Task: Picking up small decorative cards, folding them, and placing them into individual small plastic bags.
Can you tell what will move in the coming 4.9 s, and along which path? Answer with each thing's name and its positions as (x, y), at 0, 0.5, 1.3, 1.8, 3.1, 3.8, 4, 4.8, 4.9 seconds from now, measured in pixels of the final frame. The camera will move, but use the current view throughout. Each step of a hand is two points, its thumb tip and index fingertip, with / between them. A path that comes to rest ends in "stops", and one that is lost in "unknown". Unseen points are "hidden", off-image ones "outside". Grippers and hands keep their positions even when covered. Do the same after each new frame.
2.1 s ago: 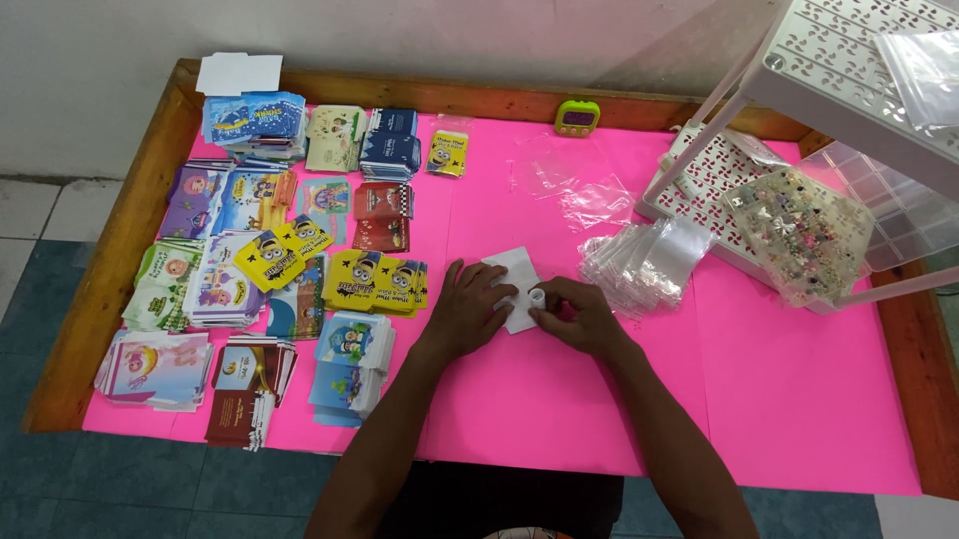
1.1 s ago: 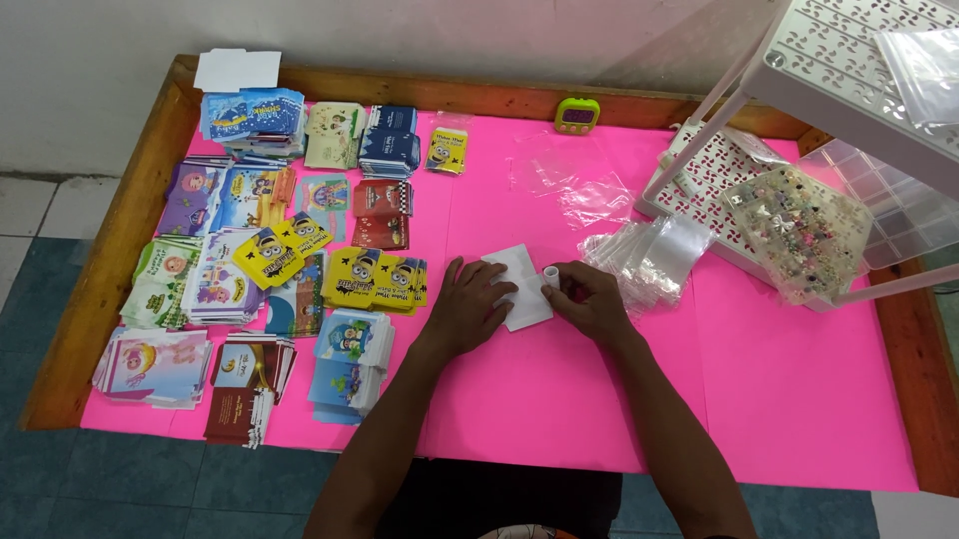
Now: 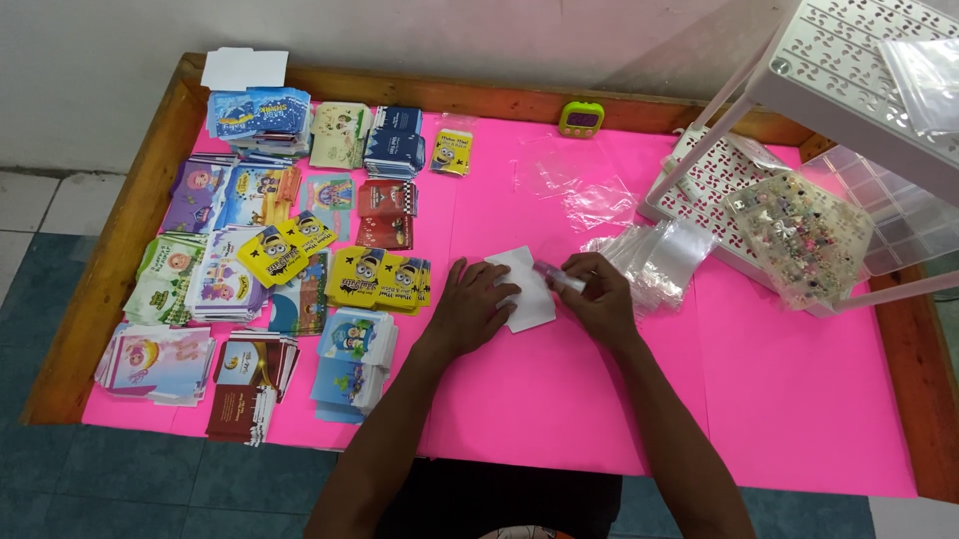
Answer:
purple and white glue stick: (560, 277) (584, 258) (573, 256) stops
right hand: (559, 284)/(573, 274) (582, 262)/(580, 250) (562, 269)/(575, 254) (563, 299)/(563, 294) (562, 317)/(559, 317) (553, 314)/(551, 310) (549, 314)/(552, 307) (544, 307)/(548, 296) (546, 304)/(546, 294)

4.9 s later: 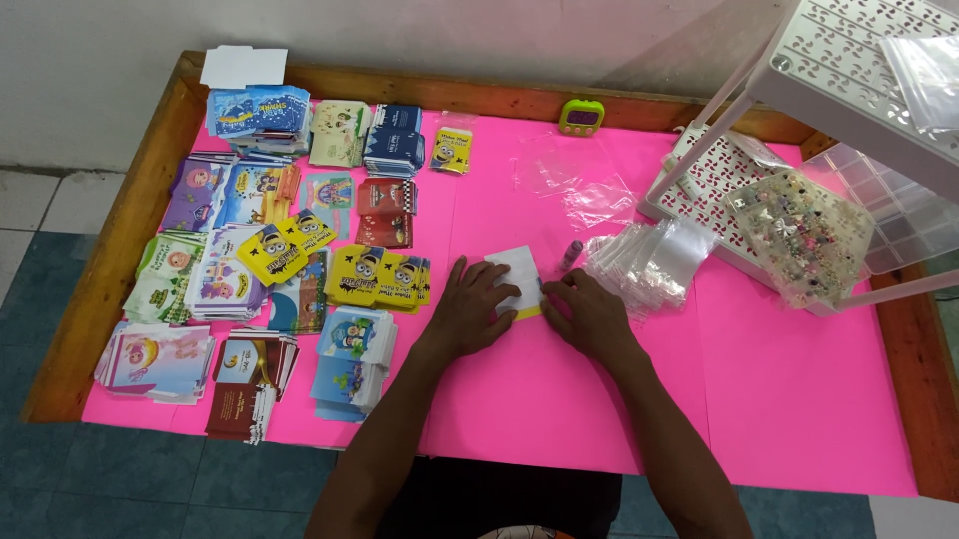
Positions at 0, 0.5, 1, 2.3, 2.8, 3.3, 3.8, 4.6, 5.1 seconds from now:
yellow Minion card with white back: (515, 284) (517, 283) (524, 297) (522, 300) (520, 299) (522, 305) (525, 314) (528, 279) (518, 273)
left hand: (514, 314)/(517, 293) (521, 300)/(509, 257) (526, 298)/(527, 266) (513, 297)/(515, 286) (515, 299)/(510, 279) (512, 306)/(514, 286) (515, 301)/(520, 292) (522, 280)/(518, 277) (508, 270)/(510, 271)
right hand: (545, 302)/(546, 292) (546, 304)/(542, 291) (546, 306)/(549, 297) (540, 301)/(524, 280) (541, 301)/(535, 283) (537, 304)/(541, 290) (535, 306)/(533, 294) (531, 294)/(534, 308) (537, 288)/(530, 301)

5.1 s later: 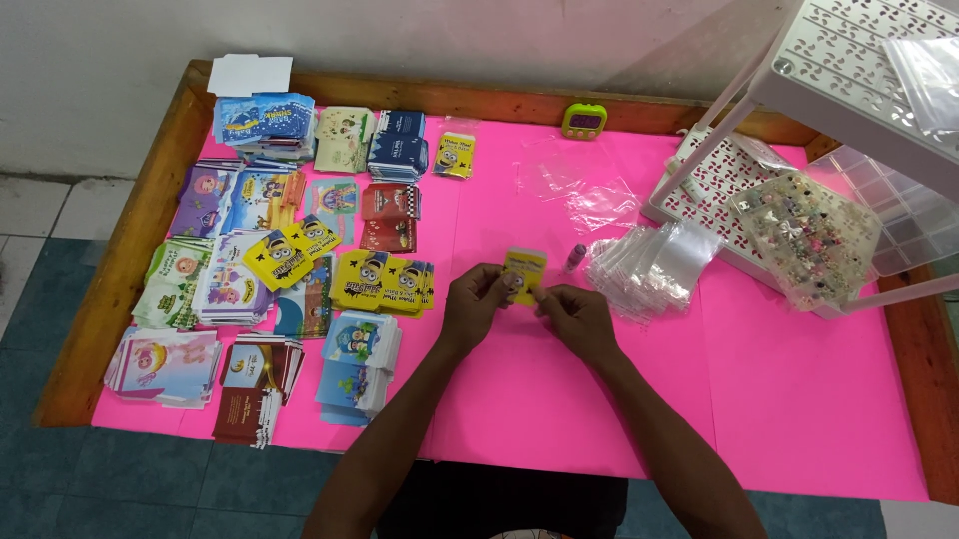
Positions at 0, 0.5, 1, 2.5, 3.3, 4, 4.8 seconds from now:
yellow Minion card with white back: (521, 279) (520, 277) (520, 276) (549, 293) (515, 337) (519, 335) (527, 338)
small clear plastic bag: hidden hidden (578, 196) (504, 296) (503, 287) (514, 289) (510, 297)
left hand: (512, 275)/(513, 276) (508, 274)/(510, 276) (508, 275)/(510, 276) (509, 287)/(510, 282) (496, 273)/(504, 270) (496, 276)/(504, 278) (520, 300)/(532, 286)
right hand: (540, 293)/(534, 306) (578, 188)/(576, 175) (578, 194)/(576, 191) (566, 280)/(562, 277) (516, 321)/(511, 316) (519, 320)/(516, 317) (529, 318)/(524, 319)

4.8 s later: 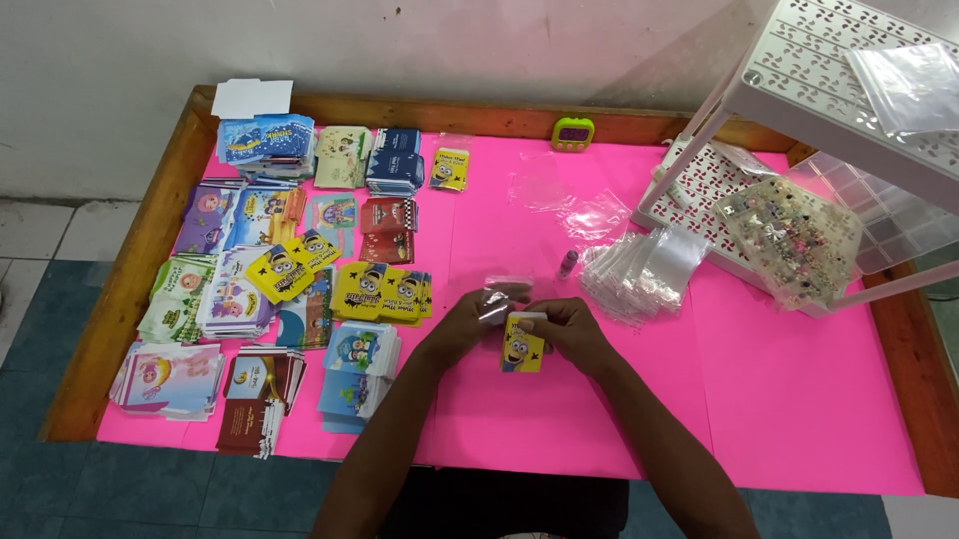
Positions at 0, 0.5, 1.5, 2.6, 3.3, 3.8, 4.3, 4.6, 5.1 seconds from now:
yellow Minion card with white back: (523, 343) (532, 316) (554, 281) (521, 306) stops
small clear plastic bag: (505, 302) (486, 286) (509, 332) (509, 326) (517, 311) stops
left hand: (515, 305)/(526, 291) (482, 277)/(489, 274) (517, 320)/(519, 304) (510, 299)/(511, 280) (515, 304)/(518, 298) stops
right hand: (524, 323)/(520, 324) (541, 300)/(538, 302) (567, 282)/(576, 269) (532, 305)/(540, 275) (536, 304)/(539, 287) (537, 302)/(541, 288) (534, 303)/(540, 292) (537, 302)/(539, 293) (528, 310)/(546, 275)

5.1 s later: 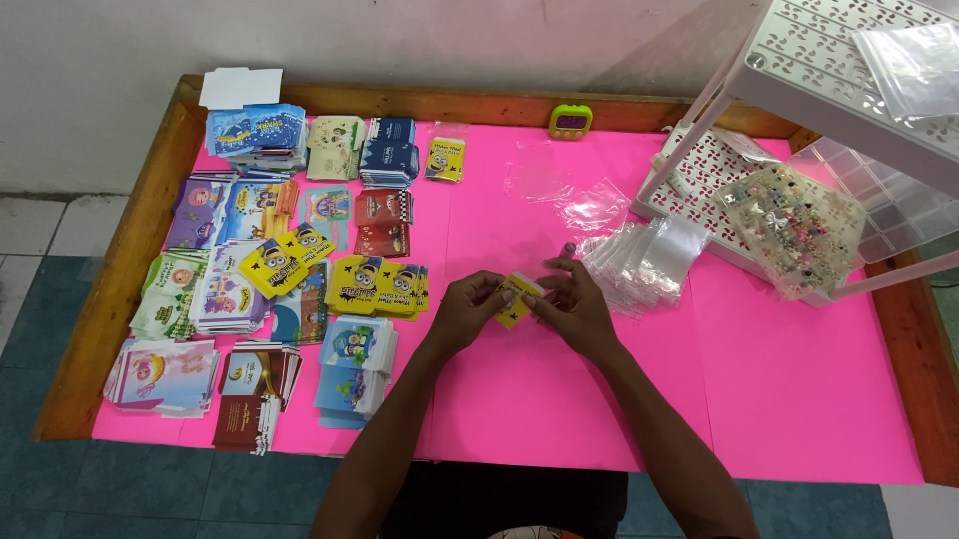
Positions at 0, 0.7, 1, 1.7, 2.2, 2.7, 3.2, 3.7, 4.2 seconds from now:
purple and white glue stick: (568, 252) (568, 252) (568, 252) (568, 252) (568, 252) (568, 252) (568, 252) (568, 252) (574, 275)
yellow Minion card with white back: (515, 301) (496, 260) (459, 186) (444, 166) stops
small clear plastic bag: (517, 298) (498, 255) (460, 182) (446, 161) stops
yellow Minion card with white back: (373, 286) (373, 286) (373, 286) (373, 286) (365, 292) (374, 271) (503, 273) (513, 286) (518, 293)
left hand: (513, 295)/(516, 286) (481, 263)/(458, 241) (466, 265)/(428, 242) (464, 265)/(448, 242) (504, 291)/(502, 283) (495, 288)/(493, 280) (461, 270)/(467, 256) (519, 324)/(507, 285) (504, 297)/(512, 290)
right hand: (527, 302)/(545, 267) (509, 278)/(508, 279) (470, 195)/(470, 196) (458, 158)/(463, 161) (384, 311)/(390, 295) (422, 283)/(404, 273) (504, 303)/(500, 303) (554, 267)/(599, 251) (562, 276)/(570, 270)

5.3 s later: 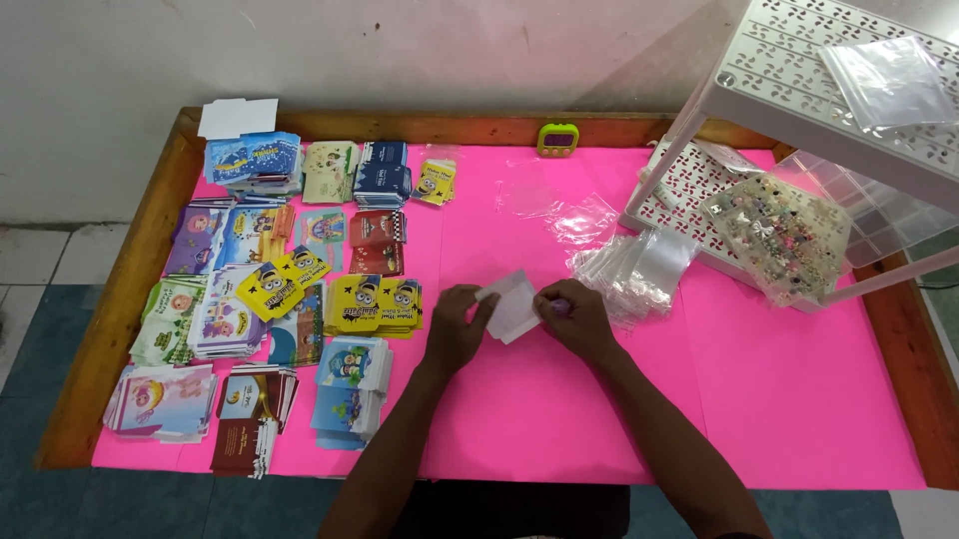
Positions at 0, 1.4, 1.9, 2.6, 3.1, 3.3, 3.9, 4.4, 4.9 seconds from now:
purple and white glue stick: (557, 307) (547, 283) (542, 285) (499, 326) (530, 305) (539, 287) (535, 293) (515, 318) (530, 311)
left hand: (495, 297)/(494, 296) (486, 313)/(496, 301) (492, 315)/(498, 301) stops
right hand: (541, 297)/(537, 299) (561, 275)/(553, 272) (546, 283)/(545, 273) (498, 340)/(497, 318) (526, 322)/(529, 299) (529, 298)/(537, 280) (527, 305)/(531, 285) (511, 333)/(514, 310) (526, 324)/(529, 304)

